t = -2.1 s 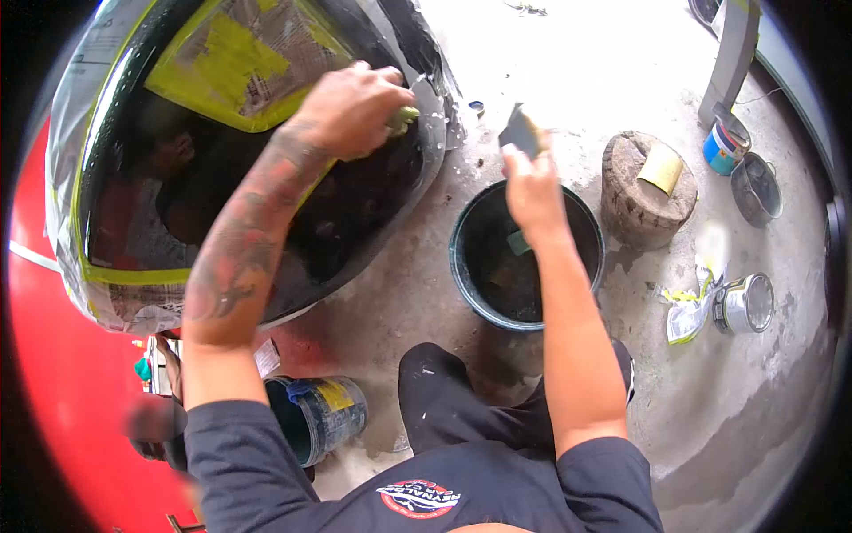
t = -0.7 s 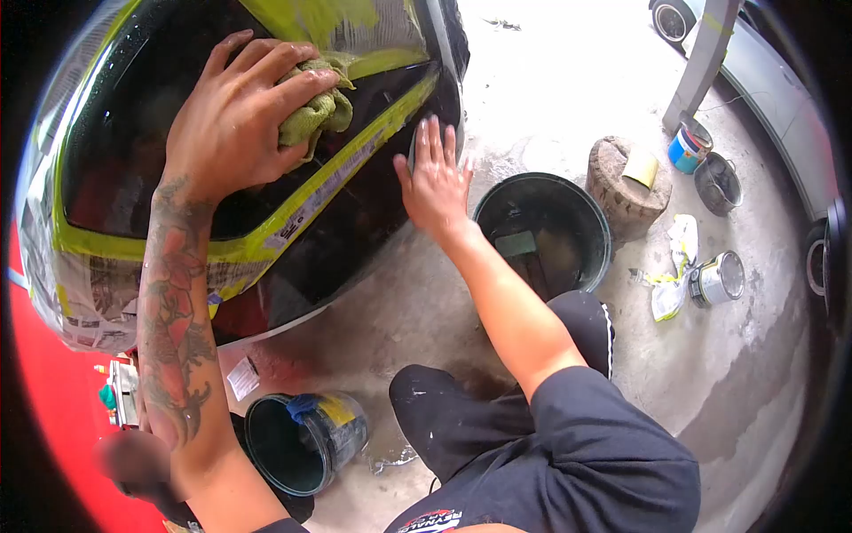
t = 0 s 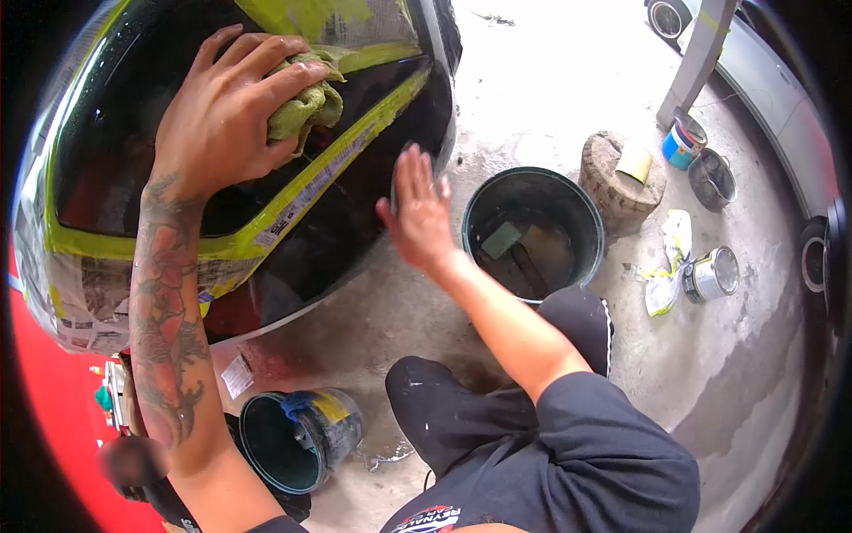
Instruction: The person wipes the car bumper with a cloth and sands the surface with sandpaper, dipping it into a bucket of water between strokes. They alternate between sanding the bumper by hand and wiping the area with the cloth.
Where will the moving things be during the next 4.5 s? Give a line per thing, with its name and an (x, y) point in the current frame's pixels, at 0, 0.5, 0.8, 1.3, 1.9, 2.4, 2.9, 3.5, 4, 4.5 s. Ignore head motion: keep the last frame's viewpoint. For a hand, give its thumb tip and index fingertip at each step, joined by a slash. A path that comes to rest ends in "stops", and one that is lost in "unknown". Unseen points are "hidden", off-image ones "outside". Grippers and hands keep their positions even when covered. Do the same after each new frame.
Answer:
sandpaper-wrapped sanding pad: (406, 171) (371, 182) (379, 187) (428, 128) (440, 124) (471, 85) (430, 33) (437, 70) (437, 72) (422, 18)
right hand: (386, 191)/(411, 147) (351, 204)/(376, 155) (349, 209)/(375, 159) (402, 149)/(433, 115) (421, 134)/(443, 101) (455, 81)/(460, 70) (416, 43)/(436, 25) (415, 68)/(432, 39) (421, 71)/(440, 48) (406, 43)/(432, 18)

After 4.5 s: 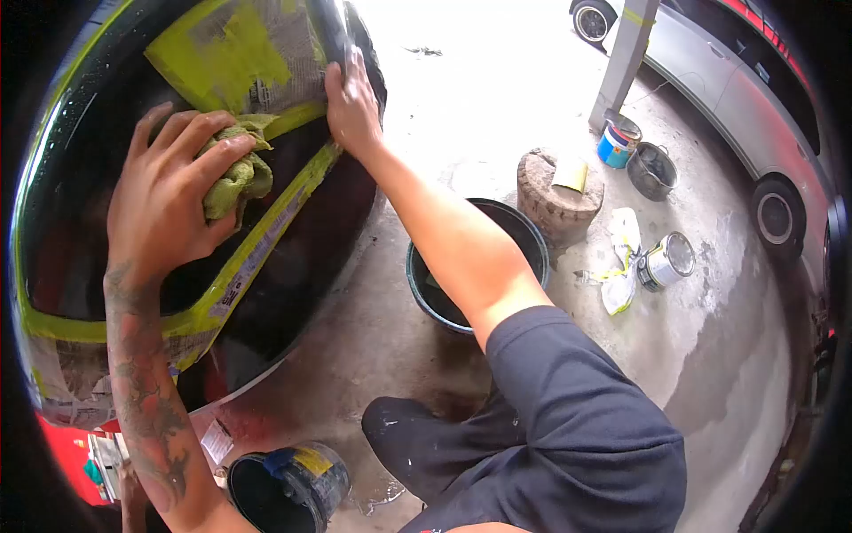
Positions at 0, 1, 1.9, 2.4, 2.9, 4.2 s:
sandpaper-wrapped sanding pad: (343, 69) (359, 126) (356, 117) (364, 124) (362, 179) (350, 204)
right hand: (329, 97)/(353, 67) (343, 121)/(359, 93) (344, 126)/(363, 96) (351, 141)/(372, 112) (345, 207)/(358, 166) (329, 228)/(346, 183)

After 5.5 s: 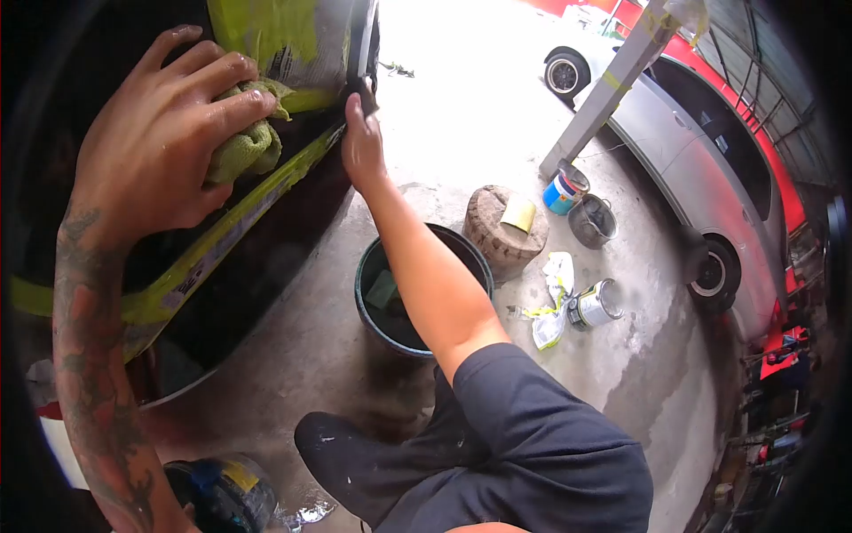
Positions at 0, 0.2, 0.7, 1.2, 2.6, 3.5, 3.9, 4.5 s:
green cloth: (246, 141) (245, 146) (245, 148) hidden (260, 139) (255, 156) (278, 109) outside
sandpaper-wrapped sanding pad: (363, 97) (345, 181) (333, 198) (339, 179) hidden (426, 278) (419, 317) (353, 20)
right hand: (348, 107)/(351, 97) (325, 185)/(348, 151) (303, 224)/(335, 184) (311, 195)/(340, 162) (419, 298)/(417, 295) (431, 290)/(428, 275) (419, 316)/(418, 310) (355, 46)/(378, 25)

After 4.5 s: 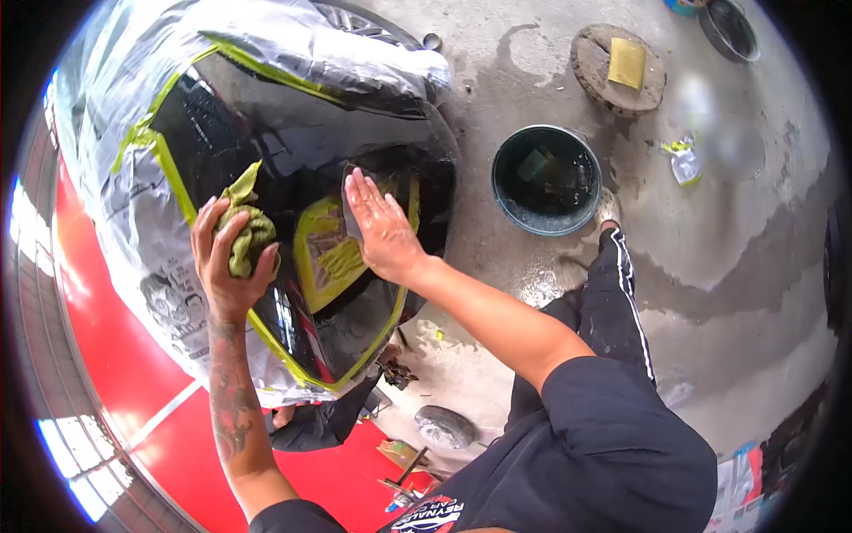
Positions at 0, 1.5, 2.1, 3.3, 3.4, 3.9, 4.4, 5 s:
green cloth: (248, 233) (239, 212) (230, 199) (230, 192) stops
sandpaper-wrapped sanding pad: (354, 207) (387, 157) (356, 154) (382, 144) (385, 145) (423, 134) (406, 133) (386, 140)
left hand: (256, 243)/(245, 212) (245, 206)/(229, 188) (230, 181)/(217, 183) (228, 179)/(217, 173) stops
right hand: (376, 219)/(362, 173) (361, 161)/(389, 136) (332, 171)/(345, 136) (366, 142)/(385, 126) (370, 145)/(386, 127) (404, 128)/(419, 124) (390, 131)/(406, 123) (371, 151)/(375, 123)

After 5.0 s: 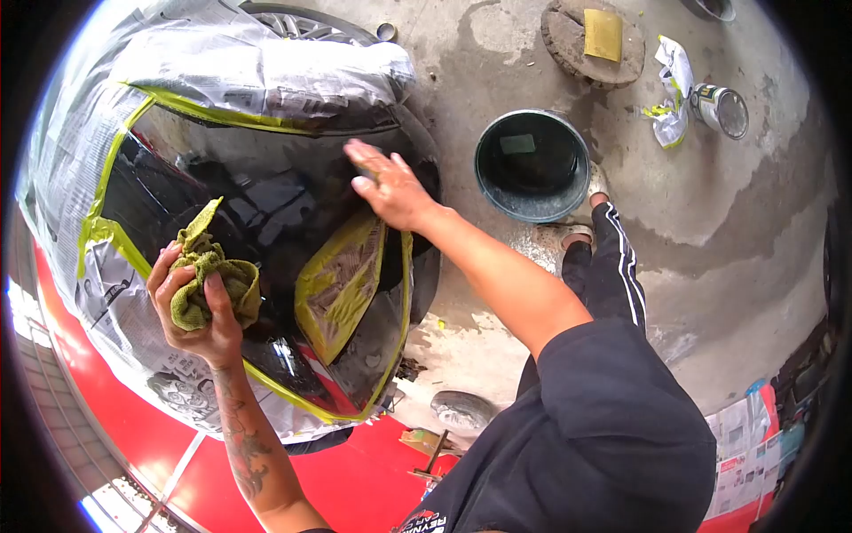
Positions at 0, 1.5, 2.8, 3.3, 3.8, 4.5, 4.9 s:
sandpaper-wrapped sanding pad: (366, 167) (385, 157) (376, 156) (338, 168) (398, 153) (358, 159) (385, 154)
right hand: (353, 183)/(349, 148) (373, 157)/(387, 140) (358, 168)/(362, 142) (340, 190)/(320, 150) (380, 161)/(388, 140) (363, 182)/(346, 144) (376, 167)/(375, 139)

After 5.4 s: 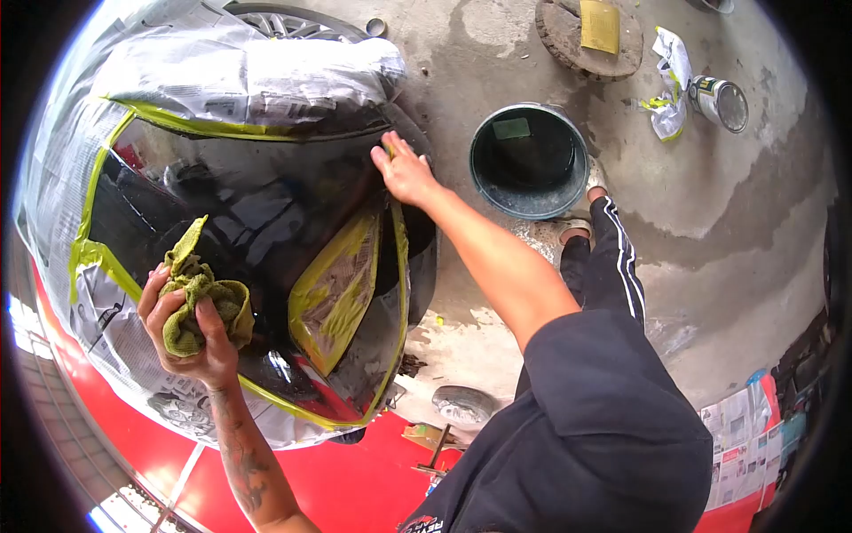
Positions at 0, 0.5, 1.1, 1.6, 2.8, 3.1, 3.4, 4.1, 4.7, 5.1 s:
sandpaper-wrapped sanding pad: (390, 149) (348, 196) (328, 208) (305, 197) (388, 171) (387, 174) (378, 165) (378, 151) (352, 162) (324, 173)
right hand: (370, 154)/(384, 137) (343, 218)/(337, 173) (319, 239)/(309, 186) (297, 240)/(293, 182) (372, 178)/(381, 151) (372, 179)/(384, 151) (364, 164)/(379, 145) (370, 153)/(381, 135) (351, 176)/(352, 143) (330, 193)/(313, 153)

